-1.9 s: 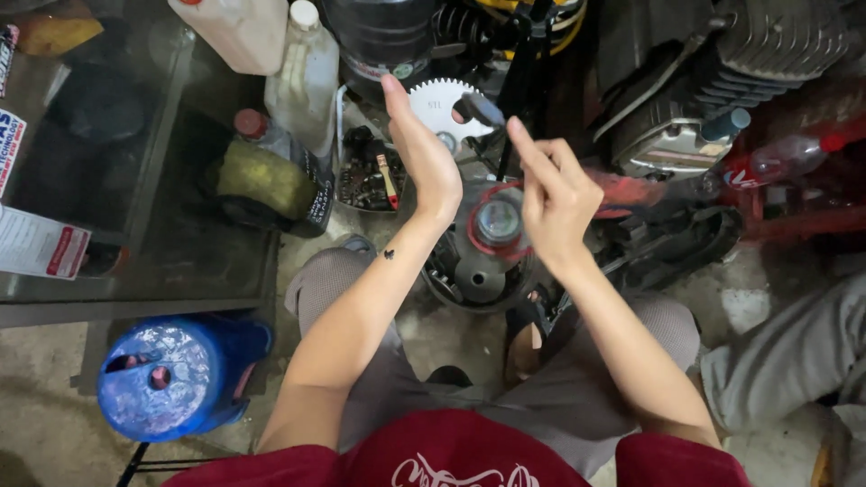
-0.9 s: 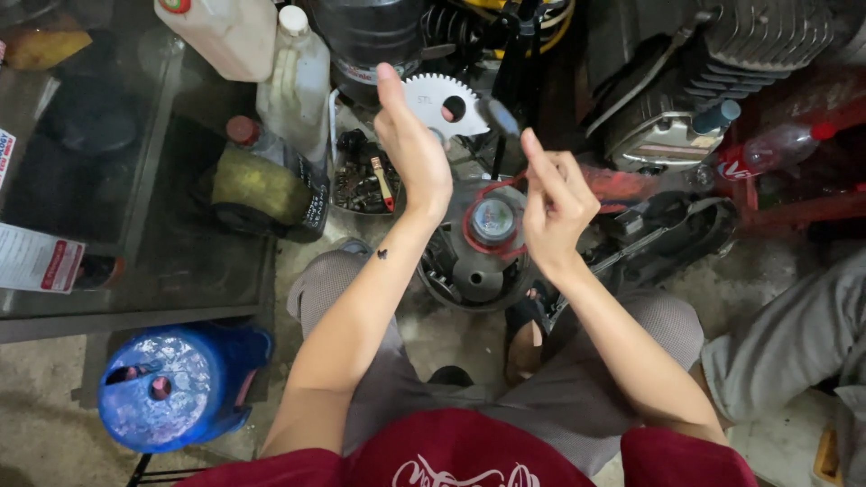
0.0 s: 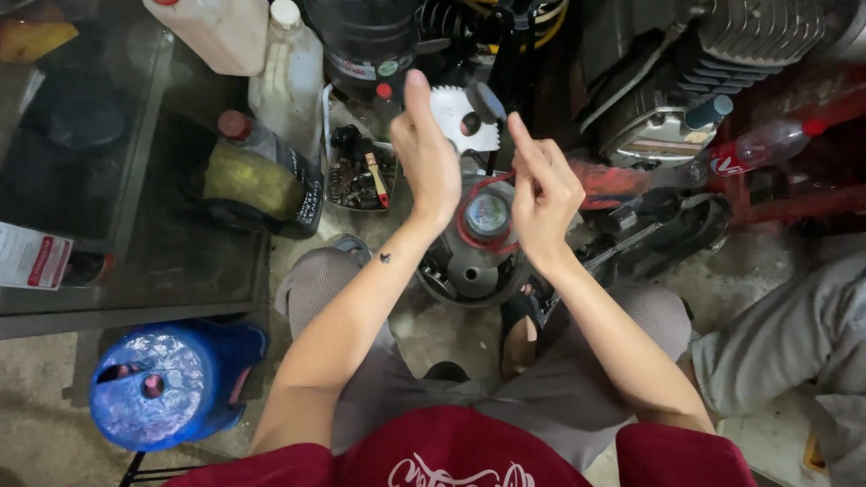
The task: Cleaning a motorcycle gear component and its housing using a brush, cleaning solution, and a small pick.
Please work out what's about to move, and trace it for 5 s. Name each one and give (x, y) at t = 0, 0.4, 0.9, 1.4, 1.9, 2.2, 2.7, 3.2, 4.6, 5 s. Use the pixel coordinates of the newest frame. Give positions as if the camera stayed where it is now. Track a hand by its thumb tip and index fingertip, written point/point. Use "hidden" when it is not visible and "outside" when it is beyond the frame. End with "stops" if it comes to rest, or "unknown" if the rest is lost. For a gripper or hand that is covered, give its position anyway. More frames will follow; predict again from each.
toothed metal sector gear with shaft: (457, 116) (418, 96) (451, 105) (456, 120) (483, 132) (504, 143) (525, 169) (521, 183) stops
blue toothbrush: (501, 115) (531, 112) (501, 141) (518, 153) (536, 144) (552, 150) (555, 164) (572, 158) (582, 127) (581, 123)
left hand: (410, 79)/(448, 139) (363, 58)/(419, 97) (409, 62)/(422, 126) (384, 71)/(450, 137) (408, 74)/(459, 154) (450, 87)/(483, 158) (475, 102)/(489, 170) (504, 107)/(478, 167) (513, 107)/(492, 175) (509, 107)/(484, 172)
right hand: (530, 157)/(515, 120) (550, 147)/(539, 119) (536, 151)/(514, 139) (543, 164)/(528, 150) (568, 149)/(549, 142) (575, 134)/(576, 154) (592, 141)/(595, 175) (603, 141)/(615, 170) (624, 116)/(626, 160) (632, 121)/(624, 163)

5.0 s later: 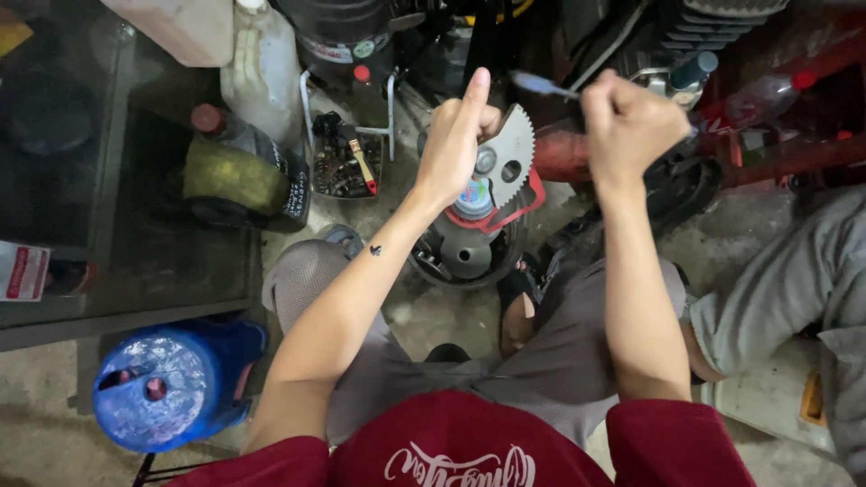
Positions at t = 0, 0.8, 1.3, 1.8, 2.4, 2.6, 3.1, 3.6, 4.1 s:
toothed metal sector gear with shaft: (506, 156) (505, 153) (503, 155) (503, 149) (489, 158) (500, 158) (502, 158) (486, 162) (491, 151)
blue toothbrush: (563, 91) (529, 144) (555, 116) (520, 140) (556, 142) (510, 176) (560, 139) (554, 140) (521, 169)
left hand: (484, 76)/(464, 148) (477, 71)/(460, 143) (476, 73)/(459, 146) (465, 70)/(459, 144) (483, 73)/(451, 138) (500, 88)/(465, 150) (500, 82)/(459, 132) (484, 83)/(446, 138) (483, 77)/(448, 133)
right hand: (615, 85)/(609, 129) (576, 103)/(579, 153) (589, 88)/(599, 144) (566, 105)/(571, 159) (588, 104)/(599, 146) (536, 125)/(559, 166) (598, 99)/(603, 141) (597, 100)/(607, 150) (566, 116)/(566, 159)

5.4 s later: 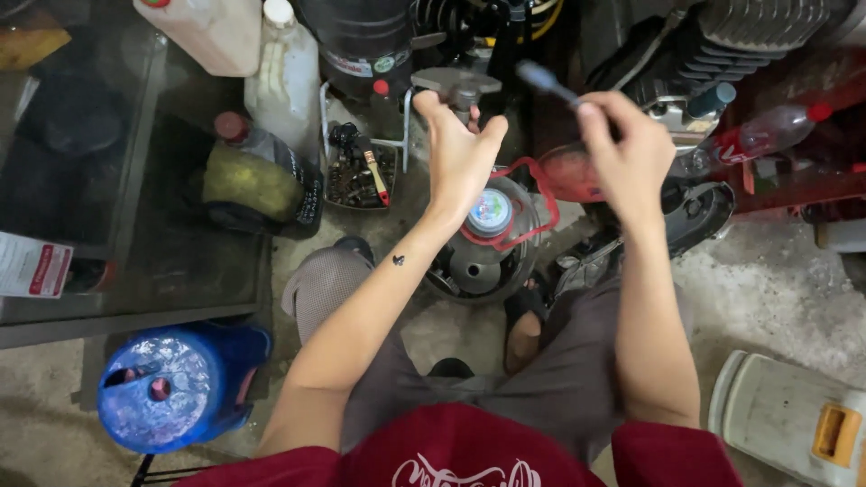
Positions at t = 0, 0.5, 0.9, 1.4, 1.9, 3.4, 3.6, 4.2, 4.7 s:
toothed metal sector gear with shaft: (457, 84) (498, 88) (472, 91) (471, 77) (490, 114) (464, 100) (483, 113) (467, 106) (485, 108)
blue toothbrush: (563, 93) (530, 112) (505, 125) (490, 146) (578, 107) (577, 151) (511, 139) (514, 131) (570, 76)
left hand: (494, 122)/(457, 102) (486, 112)/(477, 110) (434, 75)/(457, 127) (437, 73)/(460, 108) (427, 73)/(464, 123) (401, 62)/(462, 48) (422, 79)/(480, 64) (400, 78)/(449, 55) (475, 80)/(481, 94)
right hand: (584, 107)/(571, 109) (545, 122)/(539, 118) (525, 137)/(520, 140) (515, 147)/(508, 145) (600, 116)/(590, 120) (583, 150)/(594, 155) (536, 142)/(553, 167) (538, 138)/(549, 155) (597, 60)/(578, 105)

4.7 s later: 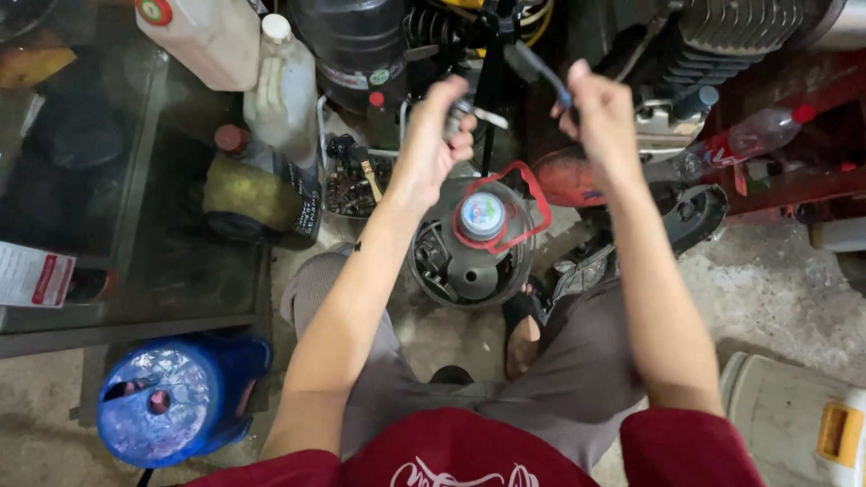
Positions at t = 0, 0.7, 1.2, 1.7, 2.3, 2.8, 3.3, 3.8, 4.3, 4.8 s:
toothed metal sector gear with shaft: (474, 115) (529, 132) (516, 124) (493, 123) (511, 149) (518, 151) (508, 134) (511, 138) (518, 178) (511, 179)
blue toothbrush: (555, 84) (559, 125) (567, 126) (534, 148) (557, 144) (541, 165) (540, 145) (545, 143) (554, 175) (569, 165)
left hand: (463, 88)/(469, 102) (538, 158)/(535, 92) (506, 96)/(515, 99) (468, 95)/(527, 93) (482, 106)/(558, 126) (484, 111)/(555, 127) (461, 115)/(536, 116) (470, 116)/(541, 115) (523, 132)/(564, 170) (520, 135)/(555, 175)
right hand: (579, 68)/(563, 111) (540, 111)/(533, 142) (545, 112)/(546, 179) (530, 109)/(518, 118) (590, 105)/(611, 148) (578, 118)/(599, 159) (573, 113)/(581, 145) (577, 107)/(596, 148) (585, 118)/(619, 153) (600, 121)/(633, 156)

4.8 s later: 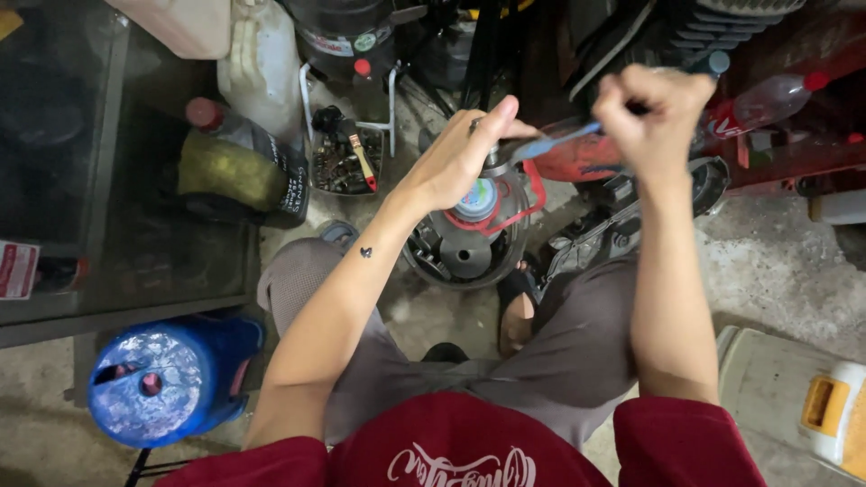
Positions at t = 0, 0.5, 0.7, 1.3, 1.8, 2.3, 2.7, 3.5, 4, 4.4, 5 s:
toothed metal sector gear with shaft: (505, 153) (510, 146) (504, 133) (506, 123) (511, 124) (497, 112) (494, 114) (484, 109) (494, 107) (482, 104) (480, 105)
blue toothbrush: (568, 137) (537, 158) (576, 113) (527, 146) (570, 78) (568, 92) (579, 70) (612, 61) (516, 140) (512, 143) (510, 150)
left hand: (514, 103)/(553, 148) (503, 91)/(549, 137) (499, 83)/(546, 116) (476, 79)/(545, 90) (484, 85)/(543, 99) (467, 70)/(541, 85) (463, 65)/(545, 87) (451, 52)/(546, 85) (469, 60)/(552, 67) (456, 56)/(546, 64) (454, 53)/(546, 63)
right hand: (603, 86)/(639, 126) (582, 91)/(615, 135) (620, 67)/(638, 114) (567, 79)/(574, 127) (621, 42)/(632, 94) (606, 49)/(608, 101) (629, 37)/(628, 87) (664, 27)/(659, 85) (578, 82)/(577, 118) (573, 91)/(572, 121) (565, 89)/(566, 122)

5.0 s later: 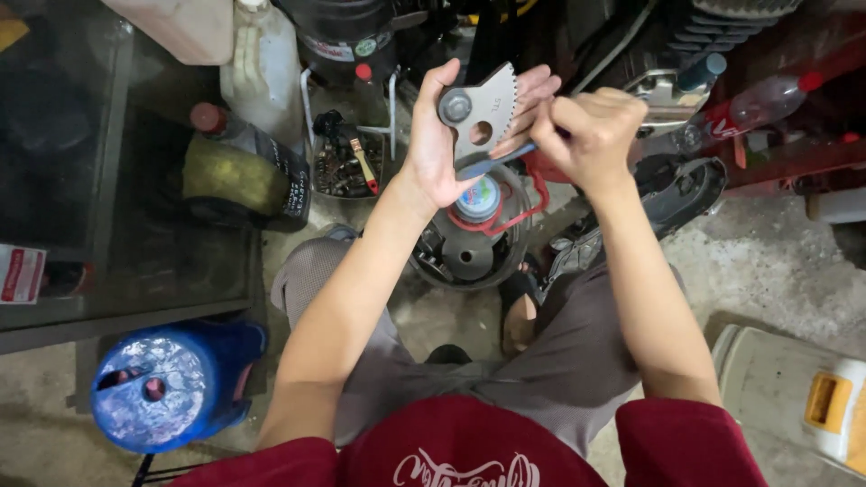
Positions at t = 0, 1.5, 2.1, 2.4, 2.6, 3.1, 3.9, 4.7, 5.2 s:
toothed metal sector gear with shaft: (482, 112) (469, 106) (464, 96) (466, 94) (470, 93) (474, 99) (493, 135) (492, 137) (452, 104)
blue toothbrush: (511, 156) (550, 110) (520, 134) (510, 145) (523, 122) (526, 120) (592, 94) (606, 77) (478, 95)
left hand: (456, 63)/(546, 71) (440, 62)/(530, 42) (433, 56)/(525, 31) (433, 59)/(525, 32) (432, 54)/(525, 33) (443, 55)/(531, 45) (490, 82)/(560, 98) (491, 87)/(535, 96) (422, 62)/(449, 74)
right hand: (564, 95)/(566, 128) (595, 63)/(606, 109) (574, 83)/(576, 116) (568, 90)/(567, 126) (577, 69)/(591, 119) (576, 64)/(591, 112) (649, 53)/(651, 103) (654, 38)/(664, 95) (500, 116)/(505, 146)

